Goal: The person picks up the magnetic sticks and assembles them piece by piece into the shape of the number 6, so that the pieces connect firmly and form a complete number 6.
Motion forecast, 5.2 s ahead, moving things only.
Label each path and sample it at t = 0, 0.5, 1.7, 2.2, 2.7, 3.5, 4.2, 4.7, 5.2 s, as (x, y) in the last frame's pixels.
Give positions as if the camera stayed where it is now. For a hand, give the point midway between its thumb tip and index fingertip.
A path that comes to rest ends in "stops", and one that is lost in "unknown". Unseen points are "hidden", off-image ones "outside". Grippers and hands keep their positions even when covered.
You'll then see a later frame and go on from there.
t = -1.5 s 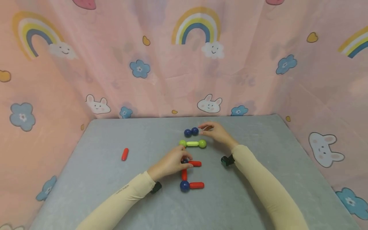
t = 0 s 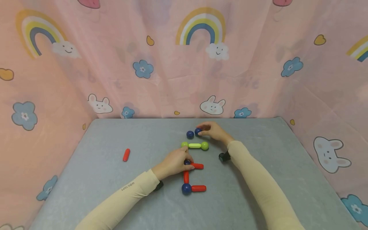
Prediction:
dark blue magnetic ball: (198, 132) (207, 132) (210, 161) (209, 164) stops
left hand: (199, 165) (199, 165) (199, 165) (199, 165) (199, 165) (199, 165) (198, 164) (195, 165) (194, 190)
right hand: (203, 130) (212, 130) (214, 159) (213, 162) (213, 163) (213, 163) (213, 163) (214, 162) (205, 146)

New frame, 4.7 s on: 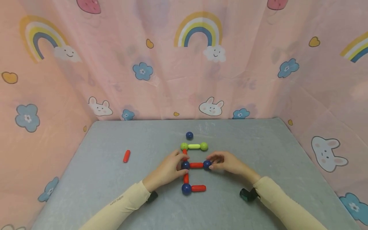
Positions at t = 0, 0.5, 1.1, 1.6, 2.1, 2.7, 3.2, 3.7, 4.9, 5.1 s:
red magnetic stick: (127, 157) (127, 157) (127, 157) (127, 157) (127, 157) (128, 161) (127, 160) (136, 154) (196, 150) (206, 149)
left hand: (194, 165) (193, 190) (192, 195) (192, 196) (191, 197) (191, 197) (191, 197) (192, 197) (192, 191) (193, 184)
right hand: (213, 162) (204, 146) (165, 144) (144, 149) (138, 153) (136, 161) (137, 159) (146, 153) (203, 150) (213, 150)

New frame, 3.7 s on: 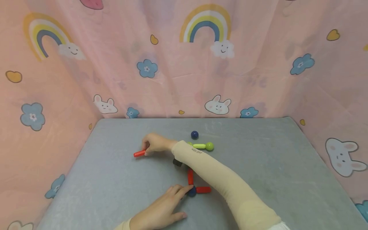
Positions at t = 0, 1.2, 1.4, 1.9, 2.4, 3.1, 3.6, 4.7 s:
red magnetic stick: (140, 153) (201, 151) (212, 150) (221, 178) (217, 183) (223, 182) (221, 180) (216, 179)
left hand: (196, 199) (197, 193) (198, 186) (207, 167) (211, 163) (211, 162) (212, 163) (215, 164)
right hand: (150, 153) (208, 150) (219, 150) (234, 160) (221, 177) (224, 177) (222, 173) (220, 174)

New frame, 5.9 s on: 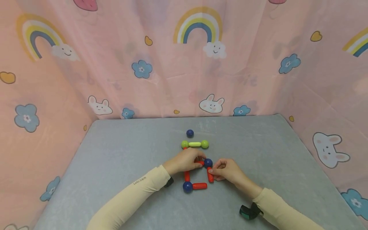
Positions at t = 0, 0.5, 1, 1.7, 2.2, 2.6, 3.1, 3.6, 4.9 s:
dark blue magnetic ball: (190, 134) (190, 134) (190, 134) (190, 134) (190, 134) (190, 134) (190, 133) (191, 133) (219, 172)
left hand: (209, 162) (210, 162) (209, 161) (207, 159) (205, 184) (202, 186) stops
right hand: (215, 170) (215, 170) (216, 167) (218, 162) (213, 138) (202, 130) (194, 131) (194, 132) (222, 172)

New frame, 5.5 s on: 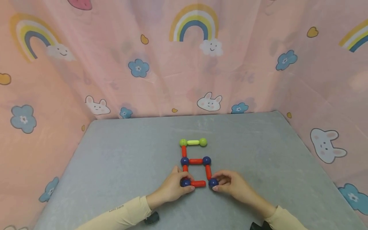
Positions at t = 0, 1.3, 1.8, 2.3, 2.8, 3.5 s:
left hand: (199, 184) (200, 184) (198, 178) (210, 163) (215, 167) (214, 168)

